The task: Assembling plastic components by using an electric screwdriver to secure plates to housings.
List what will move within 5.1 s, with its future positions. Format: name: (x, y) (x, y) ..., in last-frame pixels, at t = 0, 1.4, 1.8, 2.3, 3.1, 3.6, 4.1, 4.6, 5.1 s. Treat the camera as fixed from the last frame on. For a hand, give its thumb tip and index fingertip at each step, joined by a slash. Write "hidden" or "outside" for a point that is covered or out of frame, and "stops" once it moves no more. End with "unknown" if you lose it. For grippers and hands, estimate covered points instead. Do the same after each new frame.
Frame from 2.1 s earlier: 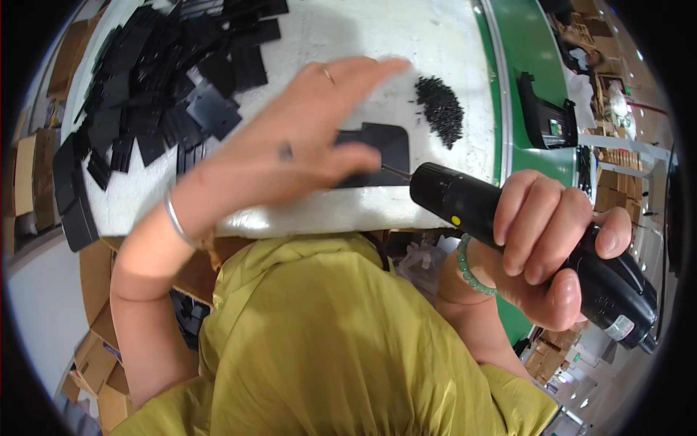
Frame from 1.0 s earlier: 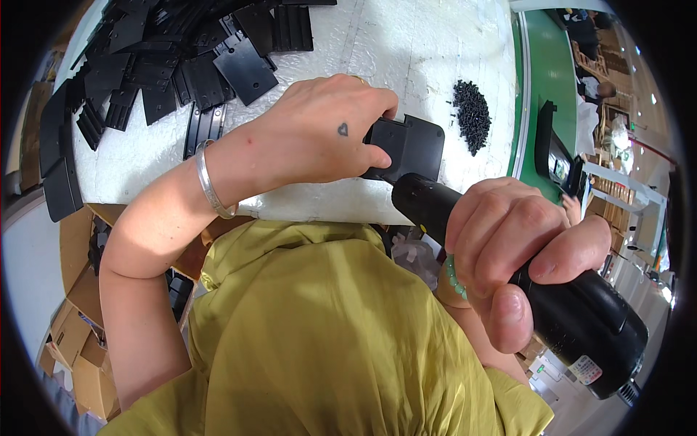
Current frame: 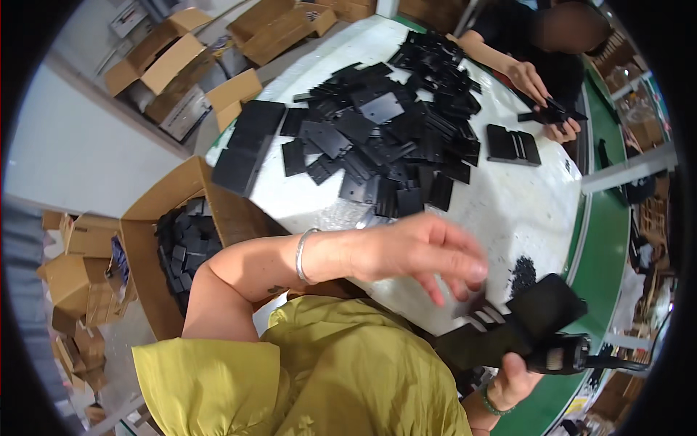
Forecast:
black electric screwdriver: (550, 355) (547, 296) (539, 328) (564, 339) (585, 329) (572, 360) (562, 346) stops
black plastic housing: (513, 145) (513, 145) (517, 151) (516, 161) (455, 277) (443, 275) stops
small black plate: (358, 187) (358, 187) (358, 187) (358, 187) (358, 187) (358, 187) (393, 192) (383, 184) (395, 161)
left hand: (477, 260)/(481, 256) (162, 185)/(171, 181) (496, 168)/(506, 136) (501, 177)/(512, 139) (478, 290)/(506, 265) (493, 299)/(505, 293) (409, 220)/(419, 185) (395, 208)/(415, 188) (418, 169)/(415, 156)
right hand: (515, 360)/(548, 315) (542, 287)/(552, 262) (508, 311)/(542, 292) (559, 323)/(579, 312) (591, 325)/(615, 305) (575, 393)/(607, 372) (573, 365)/(602, 343) (572, 365)/(600, 343) (574, 360)/(602, 335)

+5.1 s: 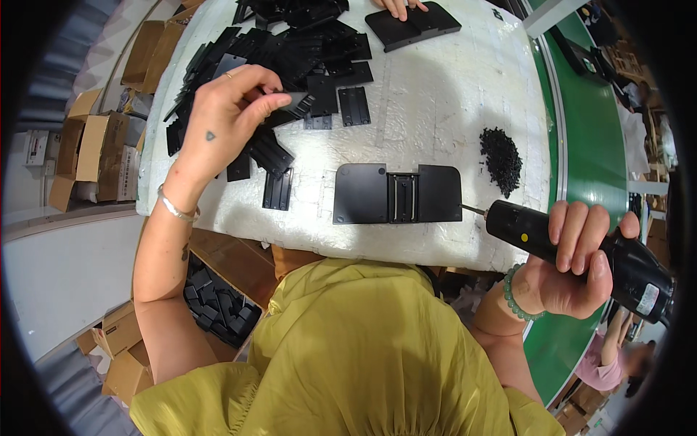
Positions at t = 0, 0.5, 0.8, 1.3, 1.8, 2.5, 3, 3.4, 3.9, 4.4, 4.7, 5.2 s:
black electric screwdriver: (577, 251) (565, 251) (565, 249) (539, 229) (508, 201) (495, 200) (577, 159) (596, 219) (597, 261) (596, 205) (581, 172) (596, 220)
black plastic housing: (397, 194) (397, 194) (397, 194) (403, 194) (403, 197) (404, 199) (424, 194) stops
small black plate: (292, 104) (403, 192) (403, 196) (402, 194) (407, 197) (408, 200) (420, 197) stops
left hand: (288, 103)/(279, 93) (398, 180)/(406, 166) (394, 185)/(409, 168) (404, 196)/(396, 166) (406, 194)/(404, 171) (407, 195)/(410, 169) (420, 195)/(421, 159) (465, 187)/(466, 165) (476, 202)/(475, 187) (224, 7)/outside (342, 62)/(366, 60) (474, 176)/(479, 156)
right hand: (601, 264)/(633, 216) (602, 271)/(630, 228) (600, 270)/(627, 228) (560, 253)/(606, 167) (502, 198)/(529, 116) (475, 189)/(505, 130) (558, 135)/(569, 117) (613, 219)/(638, 173) (625, 302)/(658, 258) (604, 193)/(625, 165) (567, 147)/(580, 132) (610, 220)/(637, 180)

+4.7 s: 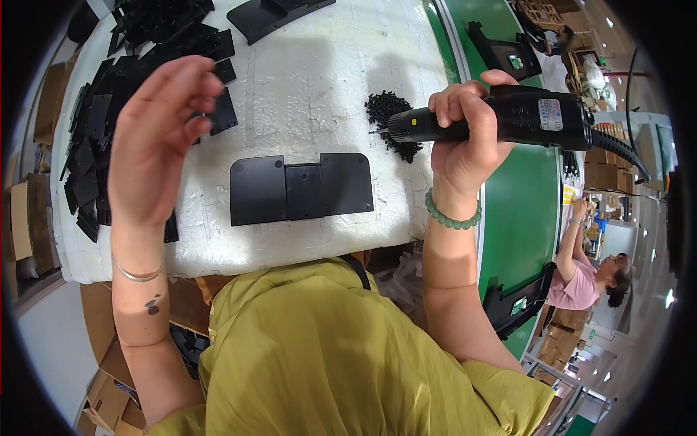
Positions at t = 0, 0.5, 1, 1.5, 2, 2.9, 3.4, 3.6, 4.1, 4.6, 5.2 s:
black electric screwdriver: (492, 118) (521, 171) (522, 239) (426, 268) (389, 275) (353, 273) (346, 267) (345, 272) (493, 272) (454, 174) (410, 202)
black plastic housing: (302, 189) (302, 189) (302, 189) (304, 189) (304, 190) (303, 191) (308, 190) (313, 194) (311, 138) (328, 194) (277, 173)
small black plate: (304, 191) (304, 190) (305, 190) (305, 189) (307, 190) (306, 190) (306, 190) (309, 193) (302, 144) hidden hidden
left hand: (176, 75)/(207, 62) (363, 151)/(363, 128) (358, 194)/(358, 181) (303, 187)/(297, 140) (309, 191)/(293, 162) (311, 192)/(295, 162) (311, 195)/(293, 167) (314, 197)/(295, 169) (305, 151)/(292, 104) (286, 191)/(318, 160) (215, 261)/(212, 224)
right hand: (468, 93)/(484, 73) (541, 167)/(571, 112) (539, 287)/(599, 238) (415, 306)/(477, 249) (367, 309)/(425, 274) (326, 313)/(385, 275) (337, 307)/(379, 266) (336, 309)/(377, 272) (493, 283)/(551, 185) (364, 224)/(386, 140) (396, 220)/(407, 126)

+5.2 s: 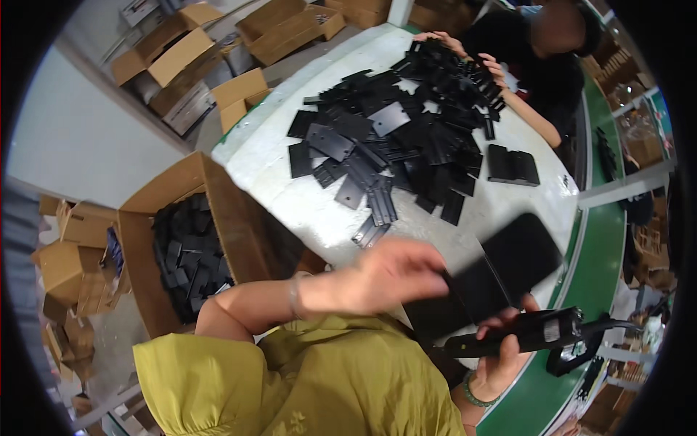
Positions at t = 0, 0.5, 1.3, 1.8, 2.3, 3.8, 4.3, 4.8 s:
black electric screwdriver: (517, 335) (537, 319) (567, 355) (566, 339) (574, 358) (543, 342) (535, 328) (536, 327)
black plastic housing: (485, 278) (313, 142) (438, 208) stops
black plastic housing: (513, 166) (513, 166) (531, 199) (455, 304) (448, 306) stops
small black plate: hidden hidden hidden (459, 193) (459, 193) (455, 303) stops
left hand: (424, 292)/(435, 272) (301, 131)/(284, 100) (497, 202)/(528, 175) (429, 313)/(473, 283) (506, 307)/(512, 303) (454, 308)/(463, 276) (455, 304)/(455, 290) (455, 305)/(457, 292)
right hand: (515, 336)/(536, 298) (534, 312)/(543, 291) (573, 345)/(588, 331) (567, 323)/(580, 315) (579, 352)/(599, 336) (533, 351)/(571, 320) (513, 326)/(545, 313) (516, 325)/(547, 308)

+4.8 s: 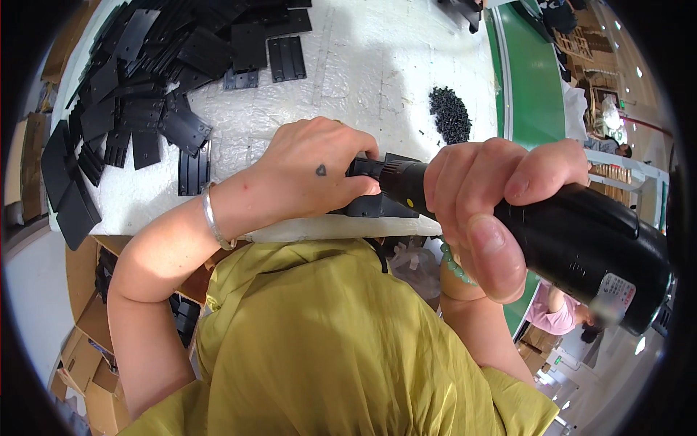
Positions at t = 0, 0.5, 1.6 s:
black electric screwdriver: (528, 223) (540, 149) (575, 262)
left hand: (370, 184)/(363, 164) (366, 186)/(360, 154) (413, 182)/(421, 170)
right hand: (482, 226)/(540, 176) (533, 125)/(547, 110) (598, 307)/(634, 276)

